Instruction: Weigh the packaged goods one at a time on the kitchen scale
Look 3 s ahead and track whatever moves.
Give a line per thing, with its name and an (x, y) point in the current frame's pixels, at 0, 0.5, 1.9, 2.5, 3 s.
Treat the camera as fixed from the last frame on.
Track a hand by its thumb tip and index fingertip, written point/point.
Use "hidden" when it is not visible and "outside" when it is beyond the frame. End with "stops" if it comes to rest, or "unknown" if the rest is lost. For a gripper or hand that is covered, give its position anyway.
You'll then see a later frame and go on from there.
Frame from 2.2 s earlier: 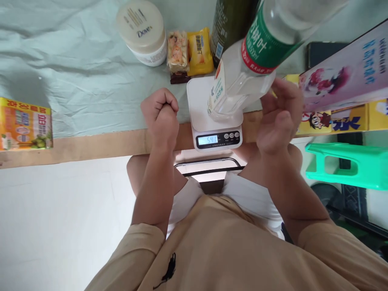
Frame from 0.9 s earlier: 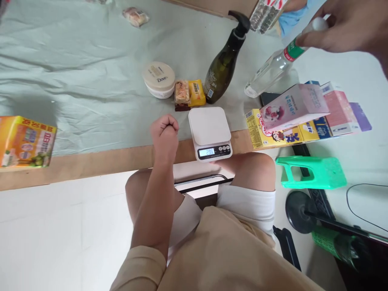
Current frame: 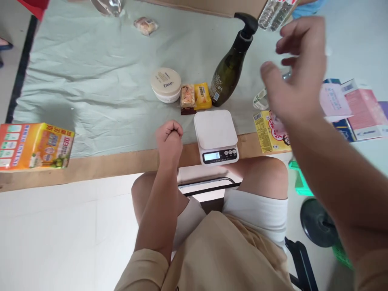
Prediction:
dark green pump bottle: (230, 69) (229, 69) (243, 97) (234, 99) (234, 99)
left hand: (180, 138)/(180, 139) (185, 138)/(187, 139) (218, 134)/(213, 120) (189, 115)/(186, 129) (186, 123)/(195, 132)
right hand: (266, 74)/(275, 36) (215, 93)/(233, 71) (214, 132)/(236, 103) (256, 138)/(246, 121) (258, 134)/(248, 124)

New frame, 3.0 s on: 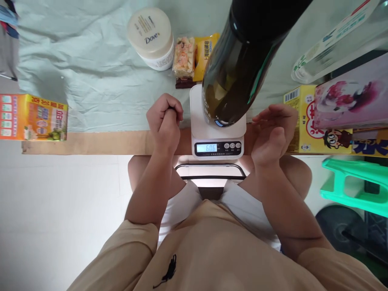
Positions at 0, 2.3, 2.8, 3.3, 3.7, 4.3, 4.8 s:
dark green pump bottle: (242, 65) hidden outside hidden hidden hidden hidden
pastry in clear wrapper: (184, 57) (184, 57) (184, 57) (184, 57) (186, 46) (217, 110) (217, 110)
left hand: (171, 101)/(181, 116) (159, 99)/(162, 96) (159, 99)/(163, 96) (160, 97)/(165, 93) (141, 108)/(143, 105) (167, 115)/(173, 107) (176, 120)/(185, 128)

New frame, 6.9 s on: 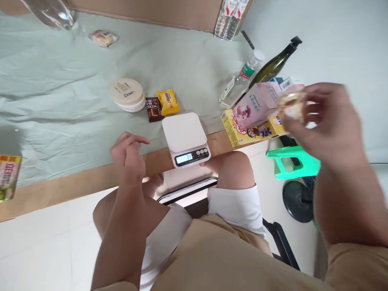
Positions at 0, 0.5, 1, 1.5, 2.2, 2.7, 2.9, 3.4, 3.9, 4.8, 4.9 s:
pastry in clear wrapper: (292, 109) (293, 96) (280, 114) stops
yellow soap packet: (168, 102) (168, 102) (168, 102) (168, 102) (168, 102) (169, 98) (169, 94) (186, 113) (184, 129) stops
left hand: (138, 143)/(150, 145) (146, 138)/(154, 140) (146, 131)/(156, 134) (157, 117)/(162, 113) (171, 107)/(172, 106) (175, 96)/(181, 99) (173, 93)/(184, 98) (166, 99)/(183, 107) (164, 96)/(165, 115) (164, 112)/(167, 120) (164, 109)/(168, 119)
right hand: (277, 120)/(293, 91) (286, 108)/(288, 97) (298, 115)/(296, 110) (174, 105)/(172, 101) (177, 116)/(170, 105) (180, 96)/(174, 104) (180, 96)/(177, 106) (185, 118)/(191, 118) (191, 112)/(201, 116) (186, 110)/(190, 111) (184, 114)/(186, 111)

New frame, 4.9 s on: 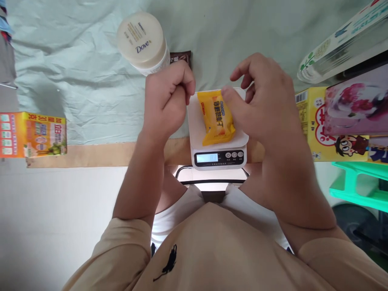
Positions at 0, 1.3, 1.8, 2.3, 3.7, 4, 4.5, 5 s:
yellow soap packet: (216, 116) hidden outside outside stops
brown cocoa snack packet: (181, 59) (181, 59) (181, 59) (181, 59) hidden (222, 119) (216, 124) (216, 126)
left hand: (189, 78)/(193, 100) (179, 47)/(195, 85) (168, 48)/(187, 85) (147, 53)/(159, 75) unknown

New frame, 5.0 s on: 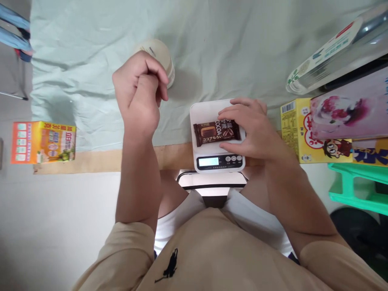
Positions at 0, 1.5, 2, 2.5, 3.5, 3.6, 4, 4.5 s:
brown cocoa snack packet: (216, 132) outside outside outside stops
white Dove jar: (158, 58) (158, 58) (158, 58) (158, 58) (226, 119) (222, 123) (220, 119) (220, 119)
left hand: (155, 85)/(166, 83) (156, 73)/(165, 73) (145, 86)/(155, 73) (67, 73)/(69, 70) unknown
right hand: (218, 144)/(215, 124) outside outside (262, 116)/(264, 95) (216, 140)/(216, 97) (213, 141)/(211, 101) (258, 136)/(247, 90) (250, 123)/(255, 96)

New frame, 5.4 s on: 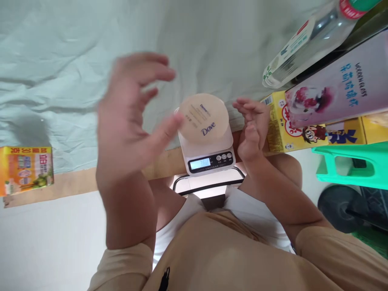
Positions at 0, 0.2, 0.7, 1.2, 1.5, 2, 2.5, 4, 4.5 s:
white Dove jar: (203, 120) (204, 122) (196, 108) (257, 69) (254, 72) (259, 77) stops
orange and yellow soap pack: (26, 170) (26, 170) (26, 170) (26, 170) (26, 170) (26, 170) (18, 169) (209, 117) (206, 117)
left hand: (191, 127)/(184, 77) (210, 154)/(212, 106) (213, 132)/(202, 86) (254, 93)/(260, 55) (253, 97)/(264, 44) (40, 144)/outside (37, 166)/outside (210, 142)/(214, 103) (61, 115)/(118, 109)
right hand: (243, 124)/(234, 99) (244, 128)/(236, 104) (253, 130)/(248, 112) (288, 144)/(265, 159) (289, 142)/(264, 159) (280, 119)/(264, 139) (266, 117)/(252, 137) (257, 117)/(231, 115) (266, 107)/(242, 107)

